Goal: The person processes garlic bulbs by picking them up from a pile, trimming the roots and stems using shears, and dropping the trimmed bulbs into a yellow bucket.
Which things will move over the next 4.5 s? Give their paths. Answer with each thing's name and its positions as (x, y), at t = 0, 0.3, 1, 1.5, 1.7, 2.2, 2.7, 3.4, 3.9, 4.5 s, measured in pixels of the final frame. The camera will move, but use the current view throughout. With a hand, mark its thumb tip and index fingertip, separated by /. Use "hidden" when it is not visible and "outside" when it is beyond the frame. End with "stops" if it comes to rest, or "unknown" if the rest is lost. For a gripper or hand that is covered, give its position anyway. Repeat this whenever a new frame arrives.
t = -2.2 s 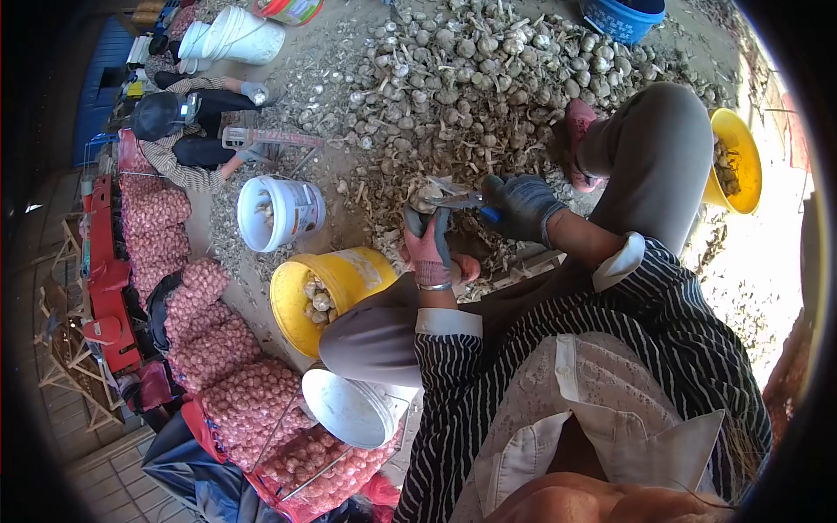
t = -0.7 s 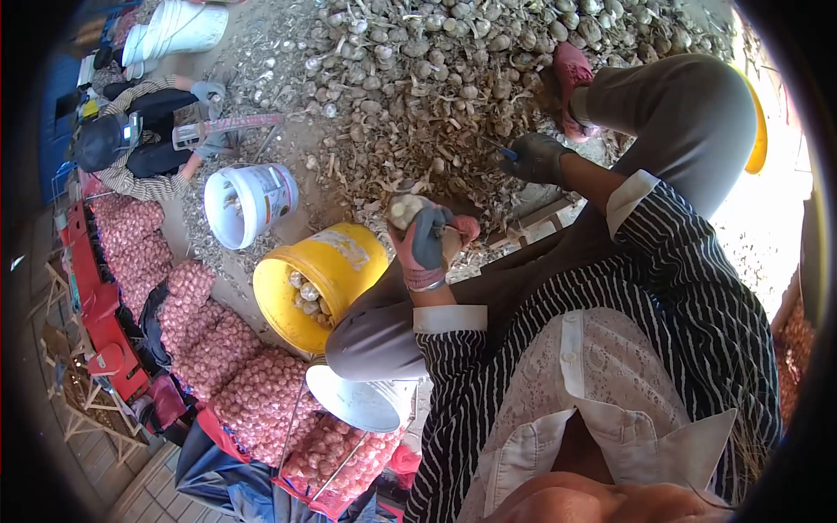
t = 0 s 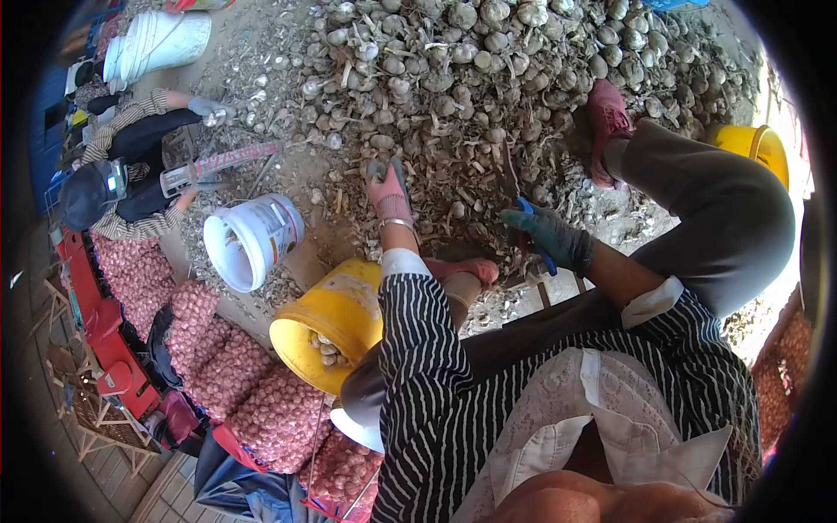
blue and red handled shears: (518, 199) (516, 166) (485, 216) (491, 265) (488, 269) (489, 251) (498, 211) (484, 216) (483, 247) (508, 258)
garlic bulb: hidden hidden (406, 232) (438, 274) (447, 274) (416, 283) hidden hidden hidden hidden
garlic bulb: hidden hidden hidden hidden hidden hidden hidden (389, 185) (434, 240) (473, 255)
left hand: (387, 161)/(381, 163) (395, 140)/(366, 149) (413, 236)/(394, 213) (427, 276)/(449, 249) (432, 273)/(452, 250) (416, 290)/(421, 263) (376, 209)/(366, 200) (399, 188)/(374, 177) (445, 247)/(423, 227) (498, 258)/(475, 240)
right hand: (507, 210)/(505, 220) (518, 174)/(499, 186) (510, 245)/(514, 206) (510, 299)/(519, 257) (510, 296)/(518, 251) (495, 278)/(508, 259) (485, 231)/(487, 238) (483, 244)/(495, 221) (510, 256)/(510, 216) (525, 263)/(527, 237)

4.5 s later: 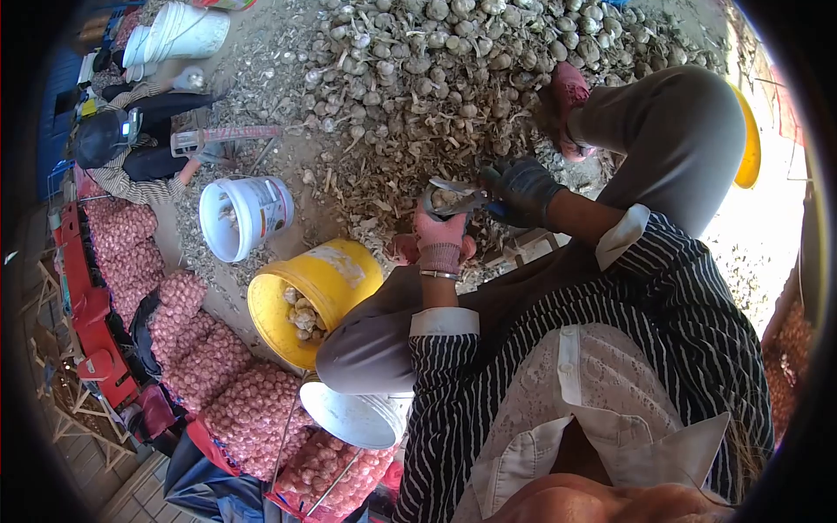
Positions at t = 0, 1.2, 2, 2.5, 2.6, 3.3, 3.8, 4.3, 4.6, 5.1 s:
blue and red handled shears: (476, 199) (476, 191) (452, 184) (464, 172) (467, 166) (451, 151) (460, 191) (475, 197) (496, 171) (477, 192)
garlic bulb: (443, 200) (438, 197) (350, 233) hidden hidden hidden hidden hidden hidden hidden
garlic bulb: hidden hidden hidden (355, 128) (355, 128) (371, 149) (425, 190) (442, 199) (419, 200) (439, 198)
left hand: (467, 202)/(445, 187) (419, 201)/(447, 188) (337, 250)/(342, 223) (356, 166)/(353, 164) (355, 146)/(351, 147) (372, 148)/(368, 142) (439, 197)/(417, 183) (455, 202)/(445, 194) (431, 202)/(418, 190) (427, 203)/(443, 190)
right hand: (493, 204)/(492, 178) (478, 217)/(485, 204) (449, 217)/(462, 218) (452, 188)/(457, 199) (453, 186)/(459, 191) (458, 168)/(467, 143) (486, 197)/(486, 173) (500, 206)/(498, 188) (500, 177)/(505, 173) (482, 222)/(487, 208)

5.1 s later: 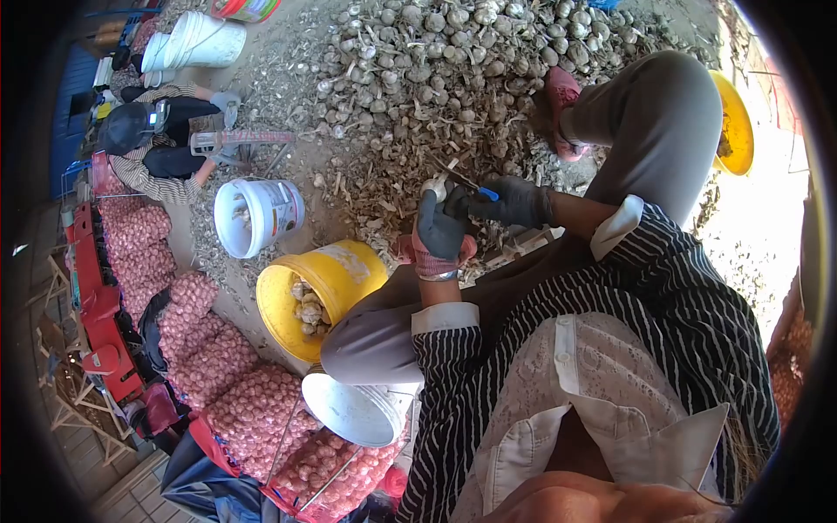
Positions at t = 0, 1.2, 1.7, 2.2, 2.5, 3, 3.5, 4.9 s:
blue and red handled shears: (471, 184) (494, 138) (454, 140) (441, 193) (453, 205) (472, 184) (452, 187) (481, 137)
garlic bulb: hidden hidden (399, 147) (404, 191) (419, 198) (413, 189) (412, 193) hidden
left hand: (423, 194)/(438, 182) (424, 73)/(410, 78) (392, 157)/(398, 149) (428, 194)/(389, 183) (444, 206)/(407, 191) (424, 196)/(413, 182) (412, 203)/(422, 190) (425, 109)/(397, 98)
right hand: (475, 212)/(481, 201) (475, 139)/(476, 152) (469, 161)/(474, 134) (462, 203)/(467, 172) (471, 222)/(479, 198) (470, 199)/(482, 194) (451, 214)/(450, 208) (462, 141)/(463, 155)

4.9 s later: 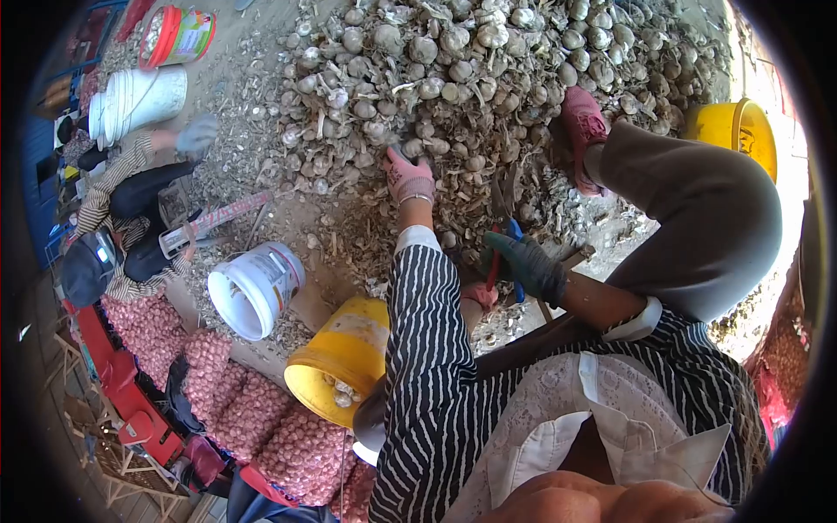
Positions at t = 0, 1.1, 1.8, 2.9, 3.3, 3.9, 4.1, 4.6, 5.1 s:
blue and red handled shears: (507, 222) (480, 282) (487, 284) (496, 226) (481, 278) (515, 253) (510, 244) (516, 215) (480, 232)
garlic bulb: (411, 149) (409, 309) (436, 299) hidden hidden hidden hidden hidden hidden
garlic bulb: hidden hidden hidden (420, 179) (434, 272) (354, 420) hidden hidden hidden
left hand: (422, 159)/(385, 148) (400, 322)/(399, 302) (421, 303)/(427, 293) (432, 191)/(417, 176) (436, 279)/(442, 265) (357, 420)/(347, 407) (369, 339)/(369, 323) (463, 158)/(440, 159) (414, 252)/(415, 241)
right hand: (487, 235)/(486, 243) (499, 303)/(498, 272) (493, 310)/(499, 281) (482, 254)/(489, 255) (483, 313)/(490, 288) (495, 270)/(492, 284) (490, 246)/(485, 261) (498, 221)/(492, 230) (480, 266)/(487, 239)

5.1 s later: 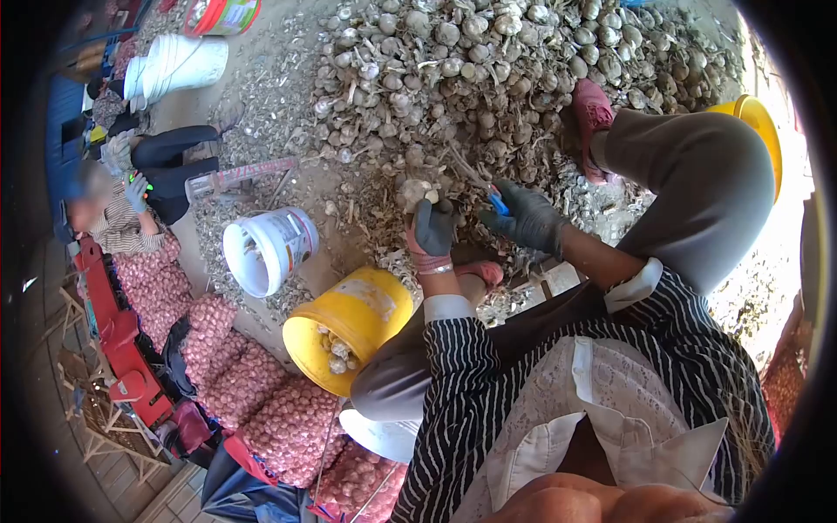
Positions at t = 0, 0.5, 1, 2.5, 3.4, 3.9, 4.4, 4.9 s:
blue and red handled shears: (487, 188) (481, 244) (495, 243) (503, 238) (500, 252) (500, 235) (529, 204) (522, 196)
garlic bulb: (416, 195) (441, 247) (457, 239) (454, 270) (422, 264) (357, 338) hidden hidden
left hand: (424, 203)/(426, 192) (456, 259)/(428, 233) (479, 250)/(440, 225) (467, 272)/(449, 255) (416, 277)/(423, 266) (356, 357)/(347, 327) (466, 184)/(453, 167) (455, 184)/(440, 172)
right hand: (484, 218)/(493, 197) (505, 252)/(506, 220) (516, 254)/(517, 224) (519, 256)/(522, 236) (501, 282)/(505, 259) (494, 255)/(501, 266) (508, 211)/(502, 224) (500, 206)/(498, 216)

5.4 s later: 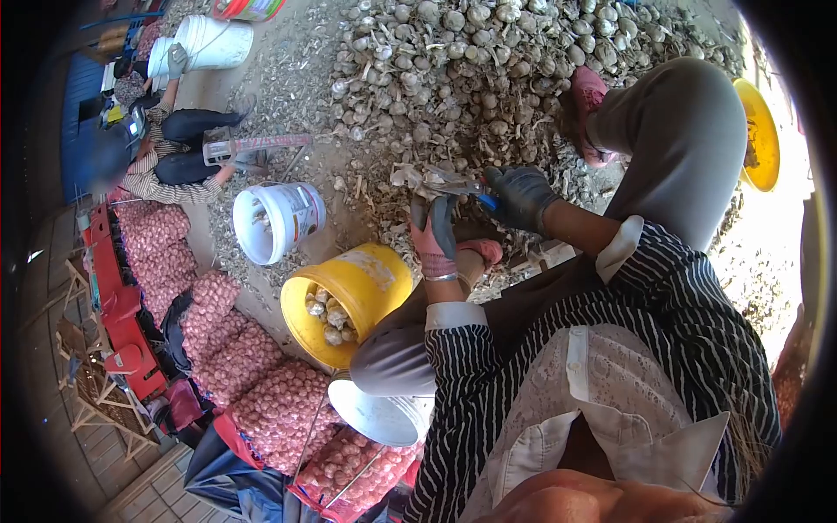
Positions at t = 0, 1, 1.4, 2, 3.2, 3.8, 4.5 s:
blue and red handled shears: (468, 188) (472, 214) (473, 216) (486, 219) (486, 213) (498, 220) (500, 222)
garlic bulb: (425, 184) (440, 210) (440, 211) (454, 218) (452, 218) (467, 229) (471, 225)
left hand: (446, 204)/(440, 190) (453, 215)/(429, 205) (456, 216)/(430, 202) (475, 217)/(449, 205) (460, 226)/(454, 216) (482, 240)/(468, 219) (487, 233)/(477, 221)
right hand: (488, 208)/(494, 181) (489, 227)/(501, 200) (489, 232)/(500, 206) (504, 233)/(508, 214) (508, 213)/(502, 186) (515, 222)/(504, 196) (521, 228)/(520, 208)

